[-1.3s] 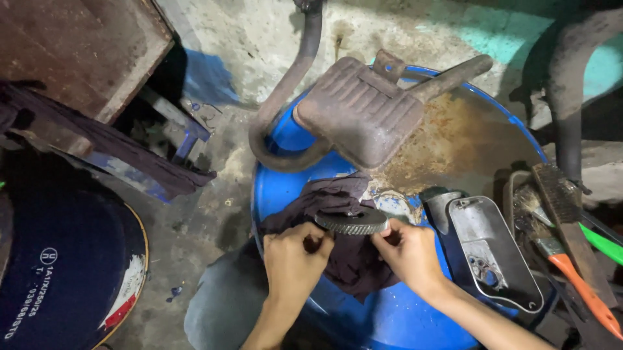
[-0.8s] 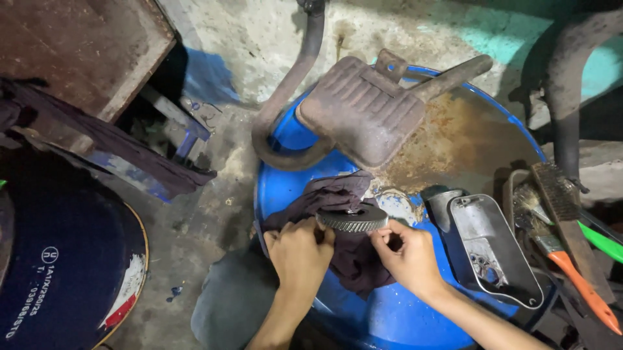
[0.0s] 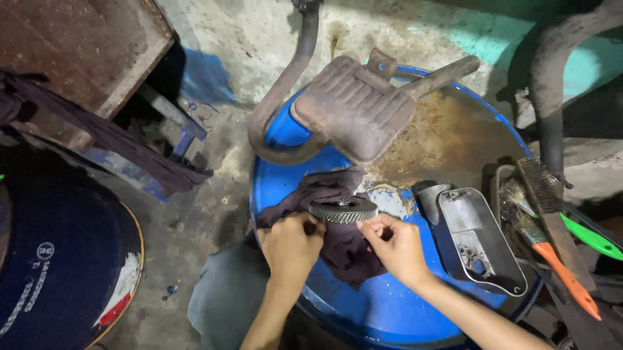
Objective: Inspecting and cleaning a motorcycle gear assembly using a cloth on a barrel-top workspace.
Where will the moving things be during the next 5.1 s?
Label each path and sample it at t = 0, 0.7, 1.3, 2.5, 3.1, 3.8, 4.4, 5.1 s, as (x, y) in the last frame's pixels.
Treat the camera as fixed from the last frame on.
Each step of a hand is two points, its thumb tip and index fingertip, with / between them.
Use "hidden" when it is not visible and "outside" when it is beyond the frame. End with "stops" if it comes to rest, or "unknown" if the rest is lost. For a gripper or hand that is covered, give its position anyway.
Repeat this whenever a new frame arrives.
left hand: (320, 228)/(316, 230) (322, 228)/(314, 231) (323, 225)/(316, 231) (327, 223)/(316, 235) (324, 224)/(315, 236) (323, 222)/(317, 229) (322, 224)/(321, 225) (324, 237)/(326, 238)
right hand: (365, 226)/(363, 231) (366, 226)/(362, 231) (367, 226)/(368, 238) (367, 226)/(376, 238) (367, 225)/(381, 237) (367, 222)/(386, 235) (357, 217)/(366, 226) (344, 236)/(360, 241)

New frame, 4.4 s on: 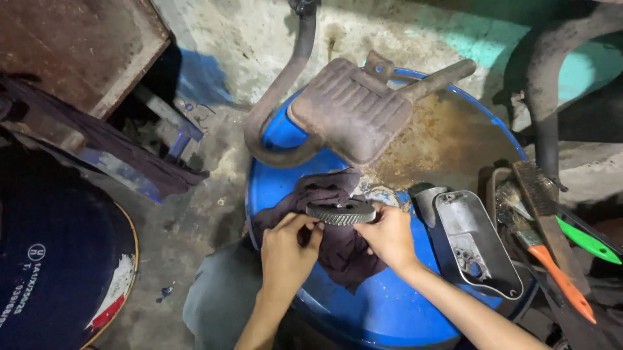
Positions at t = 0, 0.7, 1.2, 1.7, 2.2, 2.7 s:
dark purple cloth: (326, 227) (320, 222) (313, 226) (322, 228) stops
left hand: (318, 226)/(317, 227) (320, 239)/(322, 240) (347, 293)/(368, 257) (311, 230)/(322, 229) (323, 235)/(326, 228) (347, 252)/(326, 230)
right hand: (354, 219)/(362, 228) (340, 238)/(356, 243) (357, 235)/(356, 238) (389, 238)/(381, 235) (361, 224)/(356, 233) (350, 236)/(347, 230)

